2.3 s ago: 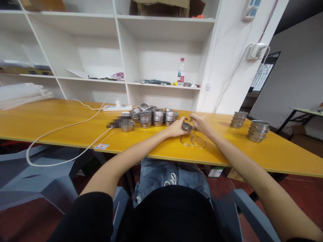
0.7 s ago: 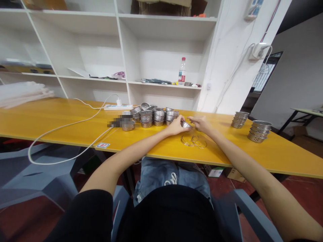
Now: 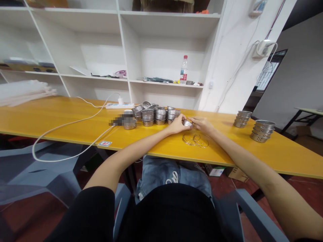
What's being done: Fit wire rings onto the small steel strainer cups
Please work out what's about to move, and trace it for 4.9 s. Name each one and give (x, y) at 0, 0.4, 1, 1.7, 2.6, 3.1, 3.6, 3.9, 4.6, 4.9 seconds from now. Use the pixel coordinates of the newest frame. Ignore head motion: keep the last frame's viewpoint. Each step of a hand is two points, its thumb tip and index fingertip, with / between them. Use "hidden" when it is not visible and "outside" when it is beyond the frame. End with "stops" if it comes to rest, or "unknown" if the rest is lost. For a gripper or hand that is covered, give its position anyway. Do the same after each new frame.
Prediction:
small steel strainer cup: (187, 124) (188, 124) (187, 124) (190, 125) (188, 126) (172, 126) (157, 126) stops
thin wire ring: hidden hidden hidden hidden hidden (194, 140) (194, 140) (194, 139) (205, 116) (203, 119)
left hand: (192, 129)/(186, 121) (192, 129)/(186, 121) (192, 129)/(186, 121) (194, 132)/(189, 120) (191, 131)/(185, 126) (170, 131)/(167, 127) (184, 122)/(182, 119) (186, 126)/(185, 123) stops

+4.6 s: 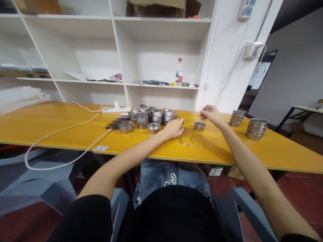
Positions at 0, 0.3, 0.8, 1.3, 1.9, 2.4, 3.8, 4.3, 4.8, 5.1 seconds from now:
small steel strainer cup: (199, 126) (199, 126) (195, 127) (187, 127) (186, 126) (186, 126) (185, 126) (184, 126) stops
thin wire ring: (201, 116) (199, 119) (193, 122) (189, 121) (190, 120) (187, 120) (186, 123) stops
left hand: (183, 128)/(183, 124) (183, 129)/(183, 125) (180, 133)/(186, 137) (189, 134)/(187, 124) (189, 132)/(187, 120) (189, 131)/(188, 120) (189, 132)/(187, 121) (188, 131)/(185, 122) (186, 131)/(182, 123) (187, 131)/(182, 123)
right hand: (200, 114)/(202, 112) (197, 120)/(199, 119) (190, 121)/(194, 121) (187, 119)/(190, 119) (189, 115)/(192, 117) (188, 118)/(190, 119) (188, 122)/(189, 124) (187, 125)/(189, 126) (185, 125)/(187, 126) (184, 126)/(187, 126)

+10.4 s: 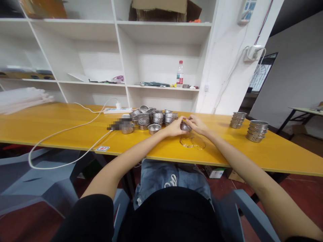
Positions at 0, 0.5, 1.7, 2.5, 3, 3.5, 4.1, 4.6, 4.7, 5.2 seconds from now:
small steel strainer cup: (185, 126) (186, 128) (175, 118) (155, 127) (152, 127) stops
small steel strainer cup: (255, 138) (255, 138) (255, 138) (255, 138) (227, 134) (204, 131) (184, 126) (185, 129) stops
small steel strainer cup: (256, 134) (256, 134) (256, 134) (256, 134) (228, 130) (205, 127) (188, 121) (192, 129) stops
small steel strainer cup: (257, 130) (257, 130) (257, 130) (257, 130) (228, 126) (205, 123) (189, 118) (192, 125) stops
nested steel strainer cups: (259, 125) (259, 125) (259, 125) (259, 125) (230, 121) (205, 118) (191, 114) (193, 120) stops
thin wire ring: (185, 122) (186, 124) (175, 116) hidden hidden hidden hidden hidden hidden hidden
left hand: (190, 134)/(188, 121) (190, 135)/(189, 120) (179, 124)/(171, 122) (161, 122)/(156, 121) (186, 128)/(181, 132) (189, 131)/(186, 125) (189, 132)/(184, 119) (188, 134)/(189, 123) stops
right hand: (185, 121)/(188, 128) (186, 116)/(189, 125) (184, 123)/(184, 122) (214, 114)/(213, 113) (244, 119)/(255, 120) (198, 124)/(200, 117) (183, 120)/(186, 109) (186, 124)/(189, 117) stops

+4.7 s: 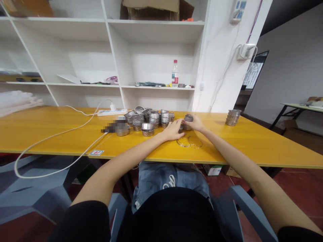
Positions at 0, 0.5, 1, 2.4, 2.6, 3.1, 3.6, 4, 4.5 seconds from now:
small steel strainer cup: (188, 123) (188, 123) (188, 123) (196, 117) (197, 125) stops
nested steel strainer cups: (189, 118) (188, 118) (189, 119) (197, 114) (198, 120) (195, 120) (195, 119) (205, 119) (207, 124)
left hand: (185, 134)/(185, 121) (184, 133)/(184, 123) (184, 131)/(183, 127) (186, 132)/(183, 128) (187, 131)/(183, 128) (188, 132)/(182, 130) (188, 132)/(182, 130) (185, 131)/(181, 128) (183, 129)/(183, 125)
right hand: (182, 122)/(185, 115) (182, 124)/(185, 116) (183, 125)/(184, 116) (191, 118)/(193, 110) (192, 124)/(194, 118) (191, 123)/(192, 118) (191, 123)/(193, 117) (199, 121)/(203, 118) (197, 115)/(200, 119)

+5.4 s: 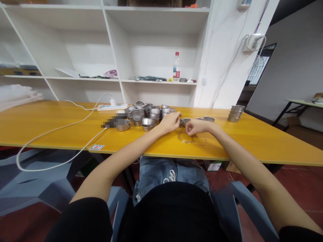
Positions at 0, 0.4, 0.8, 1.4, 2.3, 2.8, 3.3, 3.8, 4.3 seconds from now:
thin wire ring: (188, 135) (191, 121) (188, 120) (185, 120) stops
left hand: (178, 119)/(181, 117) (181, 121)/(179, 119) (181, 122)/(176, 122) (182, 130)/(175, 124) (181, 132)/(182, 116) (180, 132)/(182, 117) (182, 133)/(183, 118) (183, 133)/(182, 120) (184, 130)/(180, 119)
right hand: (191, 135)/(189, 134) (190, 123)/(191, 120) (187, 122)/(189, 121) (183, 119)/(186, 120) (183, 116)/(187, 119) (183, 118)/(187, 121) (182, 119)/(186, 122) stops

